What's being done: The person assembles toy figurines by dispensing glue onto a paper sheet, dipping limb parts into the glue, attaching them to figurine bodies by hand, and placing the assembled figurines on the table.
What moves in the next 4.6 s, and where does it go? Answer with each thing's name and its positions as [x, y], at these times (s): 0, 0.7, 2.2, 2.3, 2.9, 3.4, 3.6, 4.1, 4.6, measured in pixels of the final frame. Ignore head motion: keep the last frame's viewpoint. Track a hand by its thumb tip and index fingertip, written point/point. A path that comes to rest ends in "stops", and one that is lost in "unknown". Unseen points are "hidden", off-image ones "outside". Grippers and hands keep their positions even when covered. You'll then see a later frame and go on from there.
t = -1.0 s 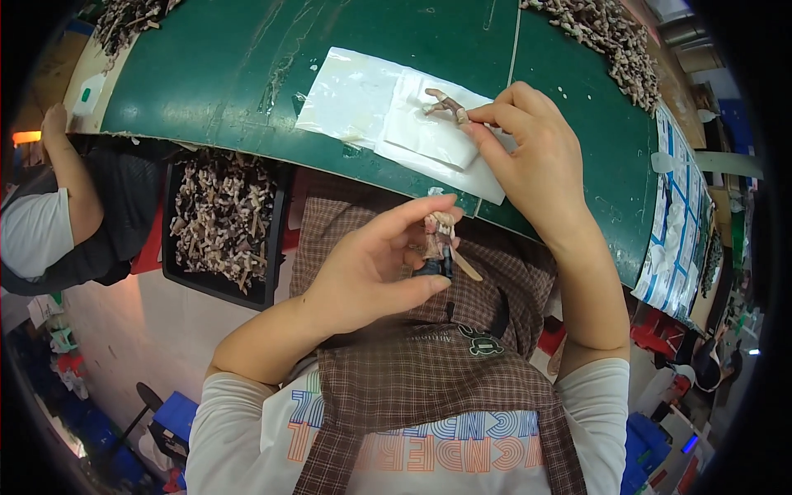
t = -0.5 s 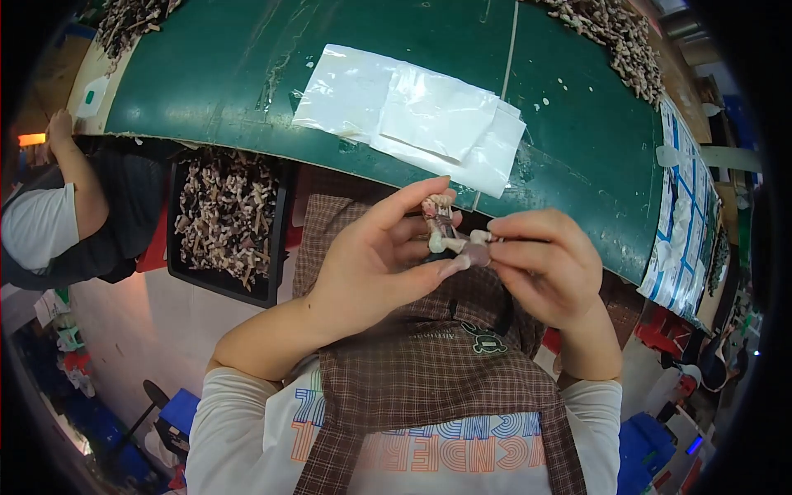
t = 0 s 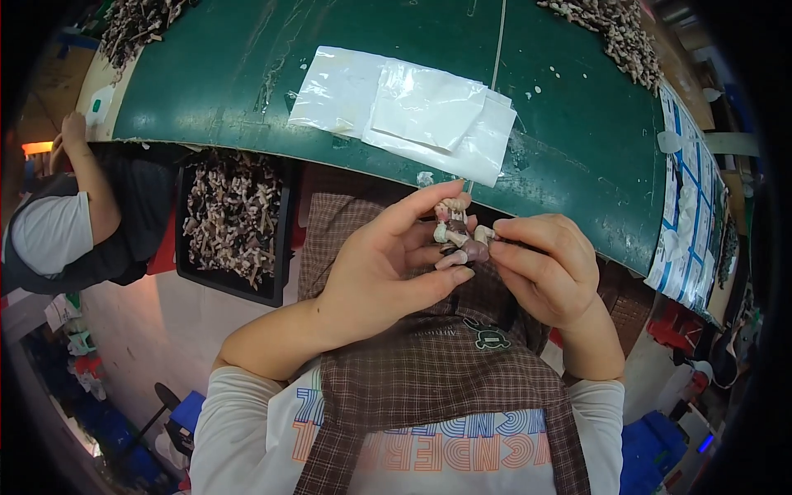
toy figurine body with dark legs: [452, 224] [441, 224] [262, 270] [259, 277] [325, 342] [384, 350] [387, 342] [401, 326] [403, 299]
brown and beige figurine limb part: [471, 249] [453, 241] [250, 269] [247, 277] [300, 334] hidden hidden hidden hidden
left hand: [454, 281]/[458, 181] [426, 224]/[441, 175] [237, 295]/[270, 225] [225, 309]/[268, 225] [274, 364]/[353, 284] [335, 355]/[398, 314] [335, 346]/[397, 308] [411, 373]/[403, 286] [414, 340]/[398, 265]
right hand: [496, 260]/[499, 244] [485, 257]/[486, 232] [390, 323]/[369, 303] [384, 328]/[363, 310] [347, 370]/[306, 324] [366, 356]/[352, 340] [366, 353]/[352, 333] [395, 338]/[378, 306] [394, 312]/[387, 287]

